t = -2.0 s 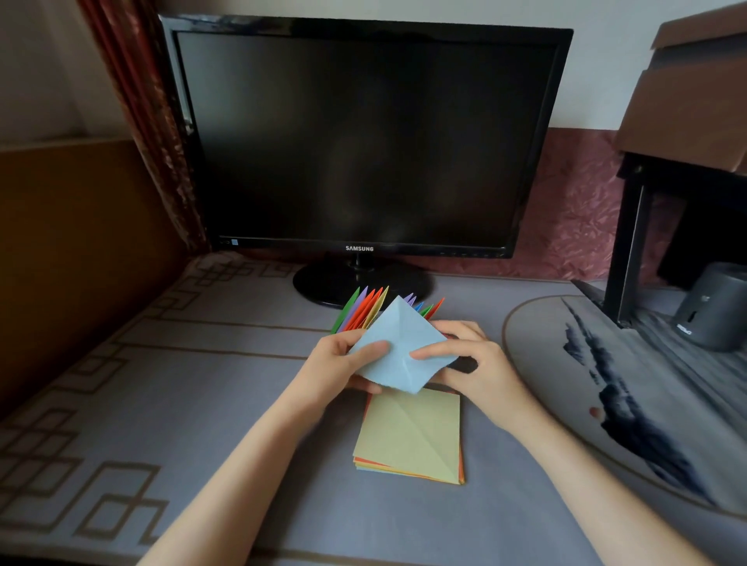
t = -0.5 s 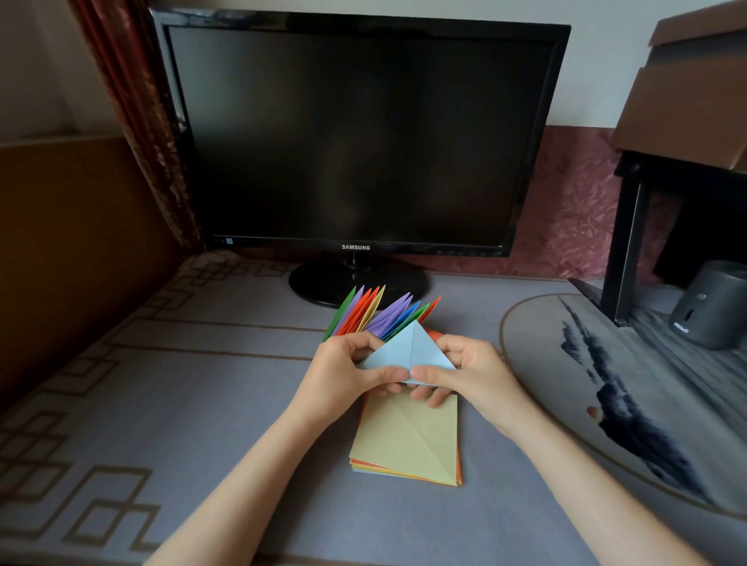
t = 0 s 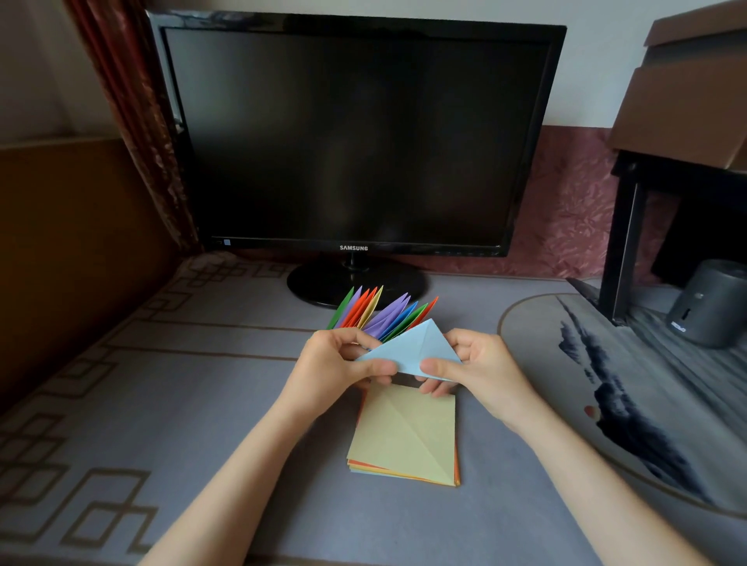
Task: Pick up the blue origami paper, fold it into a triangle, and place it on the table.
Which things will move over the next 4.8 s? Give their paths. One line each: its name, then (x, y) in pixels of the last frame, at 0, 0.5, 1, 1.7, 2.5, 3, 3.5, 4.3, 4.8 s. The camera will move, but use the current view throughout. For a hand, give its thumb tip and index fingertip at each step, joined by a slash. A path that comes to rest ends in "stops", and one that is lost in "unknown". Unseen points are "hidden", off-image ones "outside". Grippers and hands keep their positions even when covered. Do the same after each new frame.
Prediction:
light blue origami paper: (417, 349) (427, 331) (412, 338) (400, 326) (398, 352) (416, 336) (419, 342) (408, 369) (412, 356)
left hand: (396, 366)/(385, 357) (368, 316)/(376, 300) (404, 355)/(398, 345) (386, 338)/(373, 341) (391, 347)/(388, 335) (406, 355)/(407, 346) (406, 355)/(405, 347) (403, 350)/(408, 335) (405, 364)/(406, 357)
right hand: (419, 365)/(420, 351) (435, 348)/(437, 342) (409, 363)/(411, 347) (405, 381)/(404, 341) (414, 377)/(402, 366) (421, 355)/(432, 331) (407, 372)/(411, 352) (424, 353)/(425, 356) (442, 341)/(435, 350)

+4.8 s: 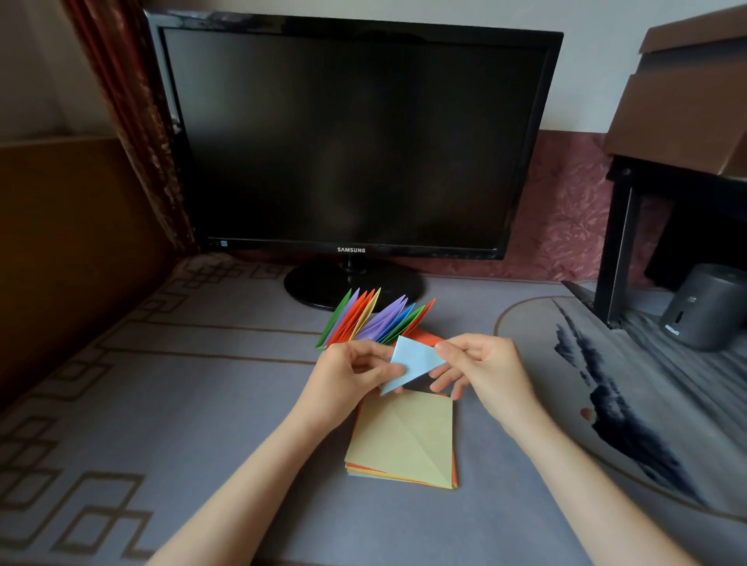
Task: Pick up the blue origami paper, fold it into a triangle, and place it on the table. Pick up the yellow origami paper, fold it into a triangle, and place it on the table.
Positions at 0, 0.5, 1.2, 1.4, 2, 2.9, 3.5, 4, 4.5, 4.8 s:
light blue origami paper: (412, 359) (433, 350) (430, 315) stops
pale yellow origami paper: (402, 436) (402, 436) (394, 412) (397, 385) (394, 363) (407, 354) (419, 343) (422, 331) (416, 343) (397, 328)
left hand: (404, 366)/(405, 359) (407, 408)/(402, 381) (400, 379)/(393, 347) (405, 362)/(388, 340) (389, 353)/(390, 348) (406, 380)/(402, 368) (384, 352)/(376, 346) (406, 356)/(402, 347) (398, 350)/(394, 356) (381, 339)/(380, 342)
right hand: (440, 343)/(433, 352) (462, 338)/(452, 345) (407, 378)/(406, 361) (420, 359)/(424, 356) (423, 377)/(394, 366) (407, 374)/(415, 367) (422, 359)/(432, 360) (425, 351)/(428, 348) (400, 380)/(404, 344) (401, 380)/(404, 341)

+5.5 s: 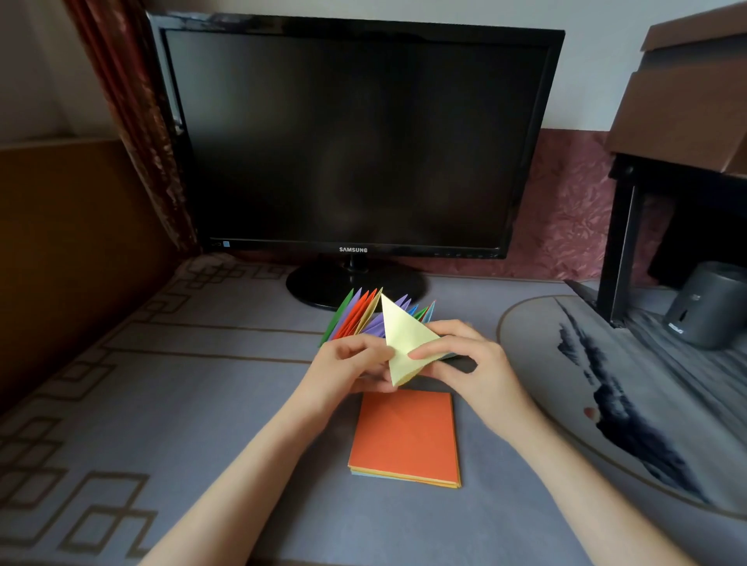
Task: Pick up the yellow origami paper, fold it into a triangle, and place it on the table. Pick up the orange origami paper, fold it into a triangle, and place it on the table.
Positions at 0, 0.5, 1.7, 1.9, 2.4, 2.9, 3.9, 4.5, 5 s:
pale yellow origami paper: (407, 341) (418, 340) (430, 380) (430, 379) (410, 385) (402, 369) (409, 346) (433, 328) (449, 355)
left hand: (390, 351)/(399, 356) (409, 363)/(411, 362) (413, 372)/(407, 375) (411, 361)/(414, 366) (402, 354)/(411, 362) (388, 341)/(393, 348) (397, 346)/(392, 351) (393, 347)/(377, 361) (407, 416)/(400, 383)
right hand: (417, 369)/(407, 357) (421, 358)/(429, 327) (414, 355)/(418, 351) (420, 350)/(425, 352) (408, 363)/(413, 357) (419, 358)/(414, 368) (431, 347)/(431, 356) (463, 333)/(457, 337) (476, 344)/(469, 352)

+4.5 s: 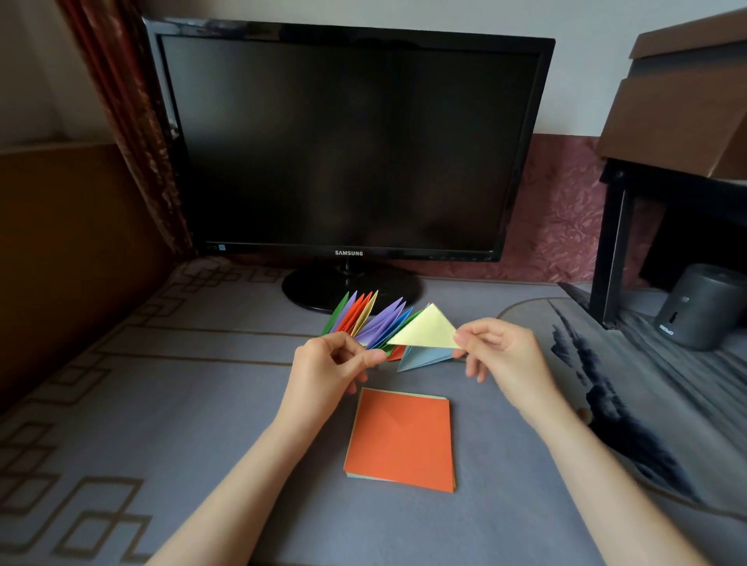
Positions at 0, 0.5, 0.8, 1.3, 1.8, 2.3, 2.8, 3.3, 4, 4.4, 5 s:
pale yellow origami paper: (427, 330) (443, 357) (429, 351) (446, 335) stops
orange origami paper: (400, 439) (400, 439) (398, 432) (398, 428) (397, 382) (390, 366) (405, 355) (407, 357) (414, 354) (426, 337) (414, 349)
left hand: (388, 350)/(372, 363) (402, 418)/(395, 385) (398, 414)/(394, 383) (395, 401)/(386, 371) (395, 366)/(383, 360) (381, 352)/(380, 348) (395, 337)/(407, 345) (405, 375)/(401, 362) (395, 371)/(378, 360) (377, 346)/(367, 329) (404, 368)/(386, 320)
right hand: (457, 336)/(451, 339) (470, 346)/(463, 354) (461, 356)/(457, 347) (428, 349)/(425, 344) (421, 358)/(423, 357) (438, 386)/(390, 369) (413, 362)/(418, 359) (413, 364)/(422, 349) (416, 369)/(425, 360) (430, 353)/(438, 353) (405, 375)/(408, 357)

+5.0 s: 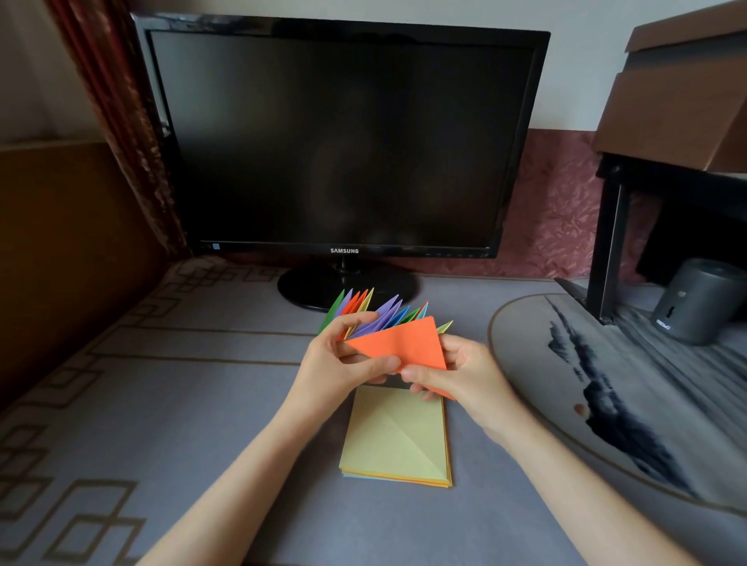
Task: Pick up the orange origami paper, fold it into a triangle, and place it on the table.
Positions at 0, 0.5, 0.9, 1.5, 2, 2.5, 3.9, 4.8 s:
orange origami paper: (410, 347) (402, 337) (391, 330) (394, 347) (401, 340) (411, 344) (402, 372) (480, 297)
left hand: (400, 366)/(382, 317) (388, 355)/(375, 325) (375, 344)/(362, 329) (378, 343)/(385, 341) (385, 352)/(395, 349) (399, 366)/(400, 357) (399, 360)/(398, 361) (401, 378)/(398, 368)
right hand: (402, 373)/(404, 355) (404, 371)/(409, 343) (405, 379)/(408, 334) (447, 363)/(407, 320) (411, 359)/(411, 351) (403, 369)/(404, 367) (415, 353)/(418, 348) (508, 308)/(500, 302)

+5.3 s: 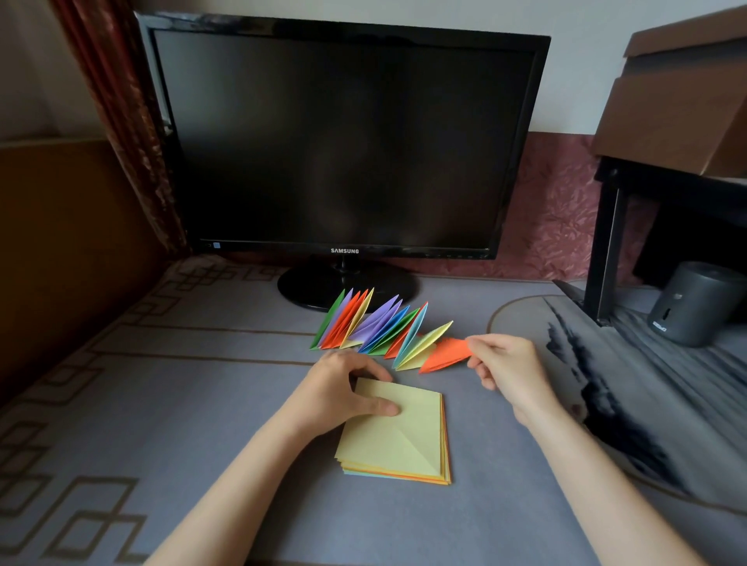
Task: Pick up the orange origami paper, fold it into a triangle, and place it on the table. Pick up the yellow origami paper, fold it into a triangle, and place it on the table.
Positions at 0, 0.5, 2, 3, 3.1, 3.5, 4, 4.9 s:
orange origami paper: (446, 355) (453, 322) stops
pale yellow origami paper: (391, 426) (389, 411) (408, 345) (408, 356) (409, 355) (417, 345) (415, 335) (395, 349)
left hand: (403, 407)/(397, 381) (395, 381)/(386, 351) (407, 352)/(408, 353) (408, 379)/(402, 356) (410, 378)/(403, 355) (391, 359)/(381, 344) (365, 336)/(373, 311) (385, 348)/(392, 347)
right hand: (472, 343)/(463, 345) (493, 314)/(475, 312) (416, 359)/(418, 345) (405, 373)/(410, 358) (405, 374)/(409, 358) (416, 363)/(417, 347) (423, 347)/(414, 345) (439, 353)/(408, 334)

